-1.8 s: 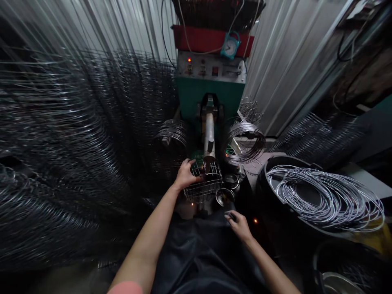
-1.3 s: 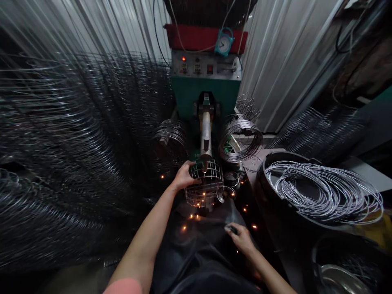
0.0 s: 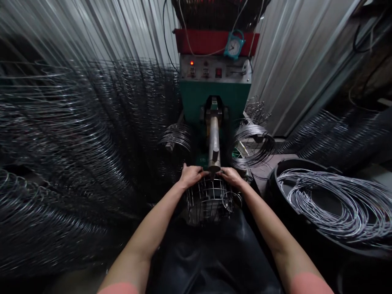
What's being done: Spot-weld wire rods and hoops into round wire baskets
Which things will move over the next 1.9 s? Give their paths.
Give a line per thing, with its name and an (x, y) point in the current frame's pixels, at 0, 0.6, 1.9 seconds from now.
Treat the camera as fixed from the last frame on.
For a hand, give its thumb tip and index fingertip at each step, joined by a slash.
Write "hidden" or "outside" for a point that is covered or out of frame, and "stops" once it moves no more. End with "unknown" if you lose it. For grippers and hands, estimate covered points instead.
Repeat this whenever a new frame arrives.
round wire basket: (209, 198) (207, 205) (109, 269)
left hand: (207, 171)/(203, 175) (200, 200)/(203, 204) (95, 258)/(102, 251)
right hand: (216, 172)/(217, 175) (215, 182)/(219, 185) (171, 192)/(179, 195)

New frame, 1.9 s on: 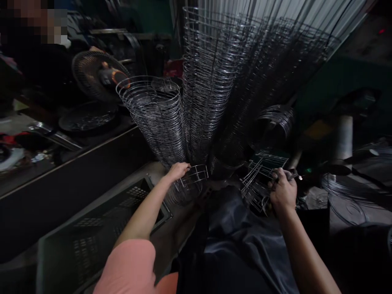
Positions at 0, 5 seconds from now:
right hand: (280, 166)/(278, 172) outside

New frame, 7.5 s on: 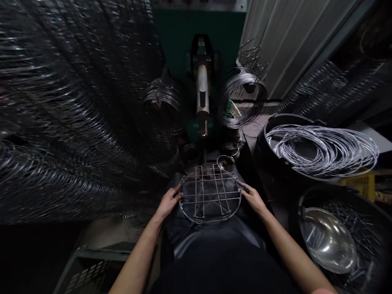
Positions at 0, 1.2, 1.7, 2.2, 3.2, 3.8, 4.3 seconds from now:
wire hoop: hidden hidden (246, 109) (263, 128) hidden (222, 181) (213, 193)
wire hoop: hidden hidden hidden hidden (169, 118) (163, 127) hidden
short thin metal rod: hidden (254, 165) hidden hidden hidden (263, 175) (246, 180)
left hand: (183, 193)/(183, 186) (187, 215)/(182, 188) unknown
right hand: (238, 189)/(235, 182) (248, 164)/(244, 163) (252, 123)/(249, 123) (287, 118)/(281, 121) unknown

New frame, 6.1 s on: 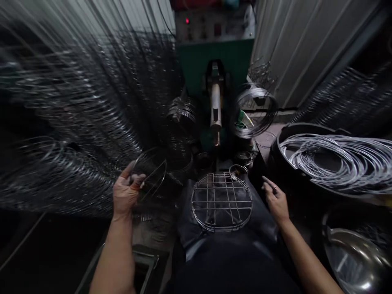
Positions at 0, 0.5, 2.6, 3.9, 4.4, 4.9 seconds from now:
round wire grid basket frame: (222, 201) (222, 201) (225, 199) (215, 198) (211, 170) (212, 166)
wire hoop: (148, 174) (219, 190) hidden hidden hidden hidden
short thin metal rod: (271, 187) (261, 184) hidden hidden hidden hidden
left hand: (145, 174)/(137, 162) (182, 178)/(192, 170) (201, 185)/(194, 165) (208, 195)/(215, 164) (212, 178)/(212, 154) (212, 174)/(211, 153)
right hand: (264, 184)/(261, 177) (253, 180)/(249, 173) (260, 183)/(257, 179) (262, 191)/(259, 189) (234, 182)/(228, 183) (224, 175)/(217, 168)

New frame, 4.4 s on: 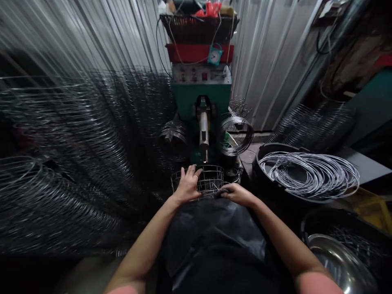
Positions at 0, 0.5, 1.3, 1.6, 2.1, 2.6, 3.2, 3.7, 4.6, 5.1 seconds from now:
round wire grid basket frame: (201, 184) (202, 183) (201, 178) (202, 173) (201, 169) (199, 168) (199, 165) (200, 184) (209, 179) (208, 175)
left hand: (202, 192)/(201, 170) (201, 189)/(200, 169) (201, 181)/(199, 162) (200, 177)/(197, 159) (199, 175)/(196, 156) (200, 168)/(195, 153) (191, 182)/(182, 160) (194, 193)/(189, 172) (203, 186)/(202, 167) (201, 179)/(199, 161)
right hand: (221, 194)/(216, 195) (213, 189)/(206, 183) (210, 178)/(205, 177) (211, 173)/(204, 171) (220, 180)/(221, 182) (228, 190)/(229, 191) (234, 208)/(232, 206) (211, 194)/(204, 196) (214, 186)/(207, 184) (211, 176)/(205, 176)

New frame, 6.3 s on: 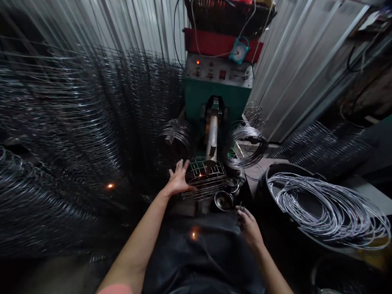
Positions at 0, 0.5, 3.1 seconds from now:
short thin metal rod: (241, 207) (229, 219) (240, 238)
left hand: (196, 190)/(189, 162) (189, 198)/(180, 175) (193, 197)/(180, 169)
right hand: (238, 211)/(236, 208) (223, 221)/(218, 220) (235, 236)/(235, 233)

